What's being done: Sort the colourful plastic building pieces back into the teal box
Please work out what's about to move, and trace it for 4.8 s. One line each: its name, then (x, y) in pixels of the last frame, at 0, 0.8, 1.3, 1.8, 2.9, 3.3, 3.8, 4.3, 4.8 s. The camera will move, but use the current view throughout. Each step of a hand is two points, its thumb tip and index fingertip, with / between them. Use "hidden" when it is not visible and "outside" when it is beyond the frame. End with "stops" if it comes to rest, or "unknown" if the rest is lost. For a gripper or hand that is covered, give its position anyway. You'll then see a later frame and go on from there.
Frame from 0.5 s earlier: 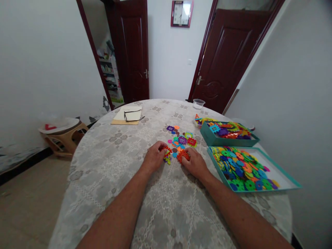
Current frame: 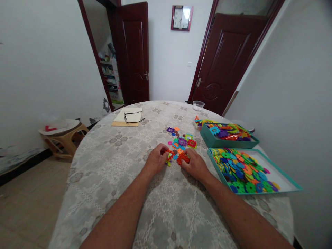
bunch of red-orange building pieces: (183, 158) (182, 157) (180, 159) (228, 125) (230, 130) stops
purple square building piece: (182, 142) (182, 142) (182, 142) (182, 142) (183, 150) (179, 162) stops
red square building piece: (191, 143) (191, 143) (191, 143) (191, 143) (189, 150) (188, 154) (183, 170) (181, 172) (180, 166)
bunch of lime green building pieces: (184, 159) (184, 159) (184, 159) hidden (187, 144) (183, 150) (187, 160) (185, 164) (186, 158)
left hand: (166, 154)/(169, 153) (168, 154)/(169, 153) (175, 155)/(178, 155) (169, 162)/(170, 154) (169, 162)/(169, 157) (170, 161)/(169, 158) (171, 160)/(171, 157) (172, 160)/(173, 158) (179, 163)/(181, 164)
right hand: (183, 160)/(183, 156) (183, 160)/(179, 152) (180, 162)/(175, 152) (227, 125)/(228, 119) (187, 147)/(188, 143) (183, 153)/(183, 147) (191, 163)/(185, 152) (185, 170)/(181, 159) (182, 162)/(182, 157)

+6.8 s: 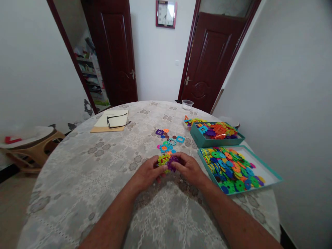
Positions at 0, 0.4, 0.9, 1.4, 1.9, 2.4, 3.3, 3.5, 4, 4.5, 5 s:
purple square building piece: (173, 163) (176, 167) (218, 124) (210, 133) (210, 133) (210, 133) (210, 133) (210, 133) (210, 133) (210, 133) hidden
bunch of light blue building pieces: (180, 139) (180, 139) (180, 139) (180, 139) (178, 139) (172, 143) (165, 146) (163, 149) (163, 149) (164, 166) (205, 127)
left hand: (168, 165)/(165, 167) (168, 165)/(167, 162) (157, 173)/(158, 164) (156, 171)/(158, 166) (155, 171)/(158, 166) (161, 174)/(158, 166) (158, 171)/(156, 162) (157, 168)/(155, 160) (154, 167)/(155, 160) (157, 169)/(156, 166) (155, 166)/(154, 165)
right hand: (173, 163)/(170, 157) (175, 167)/(170, 157) (216, 123)/(219, 119) (185, 140)/(182, 135) (181, 140)/(181, 138) (173, 143)/(175, 144) (167, 146)/(168, 147) (166, 150)/(166, 149) (168, 147)/(166, 145) (169, 161)/(168, 162) (209, 125)/(207, 122)

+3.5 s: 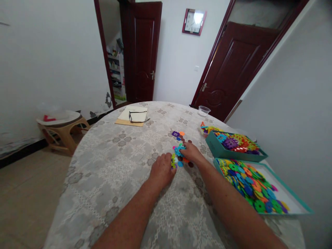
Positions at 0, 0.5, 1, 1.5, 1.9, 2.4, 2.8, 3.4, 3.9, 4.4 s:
lime green triangular building piece: (173, 161) (175, 161) (176, 163) (176, 160) (171, 156) (169, 155) (175, 154) (220, 134) (228, 132) (216, 125)
bunch of light blue building pieces: (180, 150) (182, 150) (185, 166) (230, 136) (229, 141) stops
left hand: (173, 167)/(172, 160) (170, 165)/(171, 159) (173, 168)/(172, 165) (171, 165)/(170, 163) (166, 160)/(168, 158) (163, 159)/(166, 155) (168, 158)/(171, 158) (174, 169)/(175, 167) stops
right hand: (181, 151)/(181, 150) (185, 149)/(183, 146) (187, 163)/(185, 163) (231, 134)/(229, 131) (235, 137)/(233, 135) (175, 168)/(174, 164) (176, 162)/(176, 158) (221, 134)/(220, 131) (233, 130)/(233, 128) (219, 120)/(220, 120)

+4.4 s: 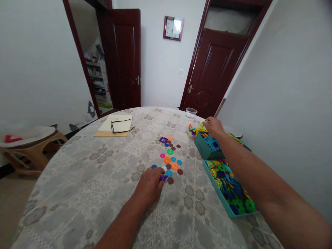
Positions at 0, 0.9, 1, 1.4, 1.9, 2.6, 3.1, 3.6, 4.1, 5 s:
lime green triangular building piece: (202, 127) (196, 133) (196, 133) (196, 133) (196, 133) (196, 133) hidden hidden hidden hidden
bunch of small snowflake discs: (163, 178) (160, 170) (160, 170) (165, 173) (162, 172) (163, 172) (160, 170) (167, 170) (165, 170) (155, 167)
left hand: (161, 182)/(164, 176) (159, 173)/(161, 173) (159, 172)/(161, 173) (161, 175)/(165, 173) (162, 175)/(163, 176) (160, 176)/(164, 175) (160, 173)/(163, 172) (165, 176)/(167, 174) (163, 173)/(165, 175) (158, 171)/(160, 169)
right hand: (205, 122)/(205, 121) (172, 181)/(173, 182) (172, 181)/(173, 182) (167, 177)/(162, 177) (174, 167)/(170, 163) (175, 171)/(175, 168) (169, 173)/(170, 170) (168, 175)/(166, 170) (167, 177)/(161, 162) (171, 178)/(170, 175)

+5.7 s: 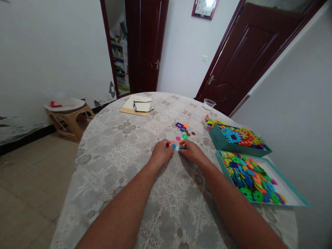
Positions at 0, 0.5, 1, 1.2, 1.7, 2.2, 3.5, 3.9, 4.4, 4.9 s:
dark purple square building piece: (179, 125) (179, 125) (179, 125) (179, 125) (179, 125) (179, 125) (178, 129) (176, 145) (188, 158) (187, 159)
bunch of small snowflake discs: (170, 145) (173, 144) (177, 143) (188, 154) (197, 158) (262, 166) hidden hidden hidden hidden
right hand: (181, 151)/(179, 145) (181, 151)/(181, 149) (183, 151)/(185, 150) (189, 146)/(186, 149) (195, 149)/(195, 151) (259, 157)/(257, 156) (180, 128)/(177, 126) (178, 148)/(175, 142) (200, 156)/(196, 147) (194, 160)/(193, 159)

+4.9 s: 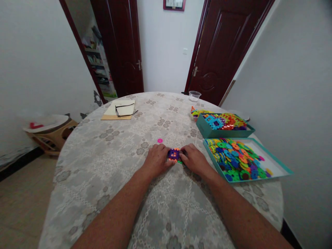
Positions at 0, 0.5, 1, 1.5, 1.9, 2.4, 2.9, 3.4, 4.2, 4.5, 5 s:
dark purple square building piece: (174, 154) (174, 153) (193, 135) hidden hidden hidden hidden hidden hidden hidden hidden
green snowflake disc: (171, 132) (171, 132) (171, 132) (171, 132) (171, 132) (179, 160) (180, 159) (180, 158) (181, 157) (181, 155) hidden
dark blue snowflake disc: (156, 143) (156, 143) (156, 143) (156, 143) (165, 154) (166, 154) (167, 153) (170, 154) (170, 155) (169, 155) (169, 153)
left hand: (174, 162)/(172, 152) (171, 159)/(172, 149) (169, 154)/(169, 143) (163, 156)/(162, 152) (162, 156)/(163, 153) (161, 156)/(165, 153) (167, 156)/(167, 155) (172, 160)/(171, 155) (173, 162)/(173, 157) (173, 162)/(172, 157) (169, 157)/(171, 153)
right hand: (181, 154)/(180, 153) (181, 155)/(178, 150) (199, 136)/(199, 137) (224, 115)/(221, 112) (184, 155)/(184, 152) (180, 156)/(180, 157) (186, 159)/(188, 164) (184, 161)/(185, 162) (182, 163)/(182, 159) (178, 162)/(176, 155) (177, 156)/(175, 154)

